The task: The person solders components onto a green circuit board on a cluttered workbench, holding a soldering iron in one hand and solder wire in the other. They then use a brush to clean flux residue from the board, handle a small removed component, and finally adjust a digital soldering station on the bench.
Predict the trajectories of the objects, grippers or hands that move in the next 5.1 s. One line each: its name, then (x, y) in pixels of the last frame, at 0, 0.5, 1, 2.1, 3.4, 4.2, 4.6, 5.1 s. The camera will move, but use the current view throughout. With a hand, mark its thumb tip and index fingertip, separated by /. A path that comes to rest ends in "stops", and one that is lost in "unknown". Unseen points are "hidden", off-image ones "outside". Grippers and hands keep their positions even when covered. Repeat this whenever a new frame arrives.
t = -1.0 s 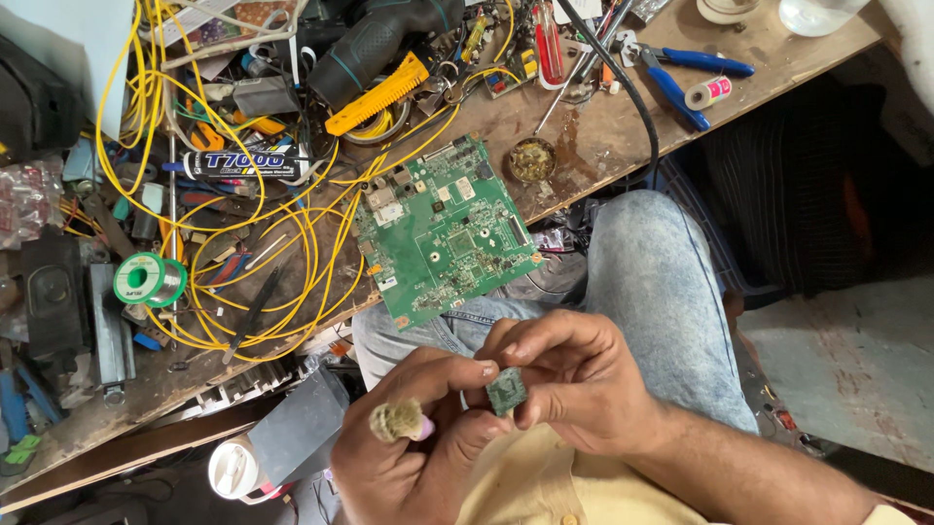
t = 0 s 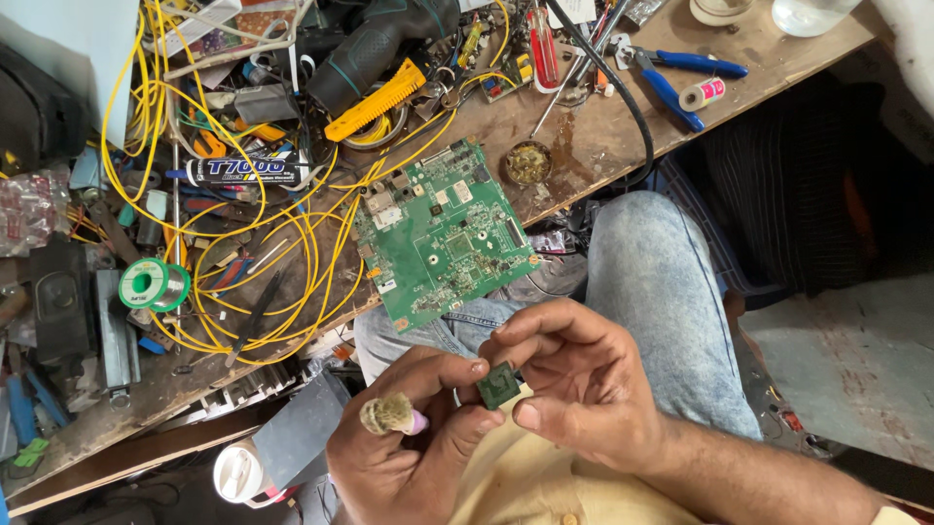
small square green chip: (498, 386) (503, 381) (493, 395) (502, 415) (486, 406) (409, 316) (409, 271) (409, 277)
white and purple toothbrush: (400, 419) (432, 416) (390, 409) (388, 420) (417, 401) (344, 324) (378, 262) (282, 251)
left hand: (496, 407)/(470, 364) (502, 413)/(489, 369) (487, 421)/(470, 375) (494, 437)/(478, 389) (466, 426)/(476, 379) (414, 333)/(387, 305) (409, 291)/(392, 269) (322, 280)/(295, 271)
right hand: (531, 413)/(507, 334) (516, 387)/(503, 344) (531, 367)/(515, 323) (547, 360)/(528, 334) (512, 405)/(503, 354) (556, 335)/(539, 298) (638, 304)/(652, 258) (665, 279)/(705, 255)

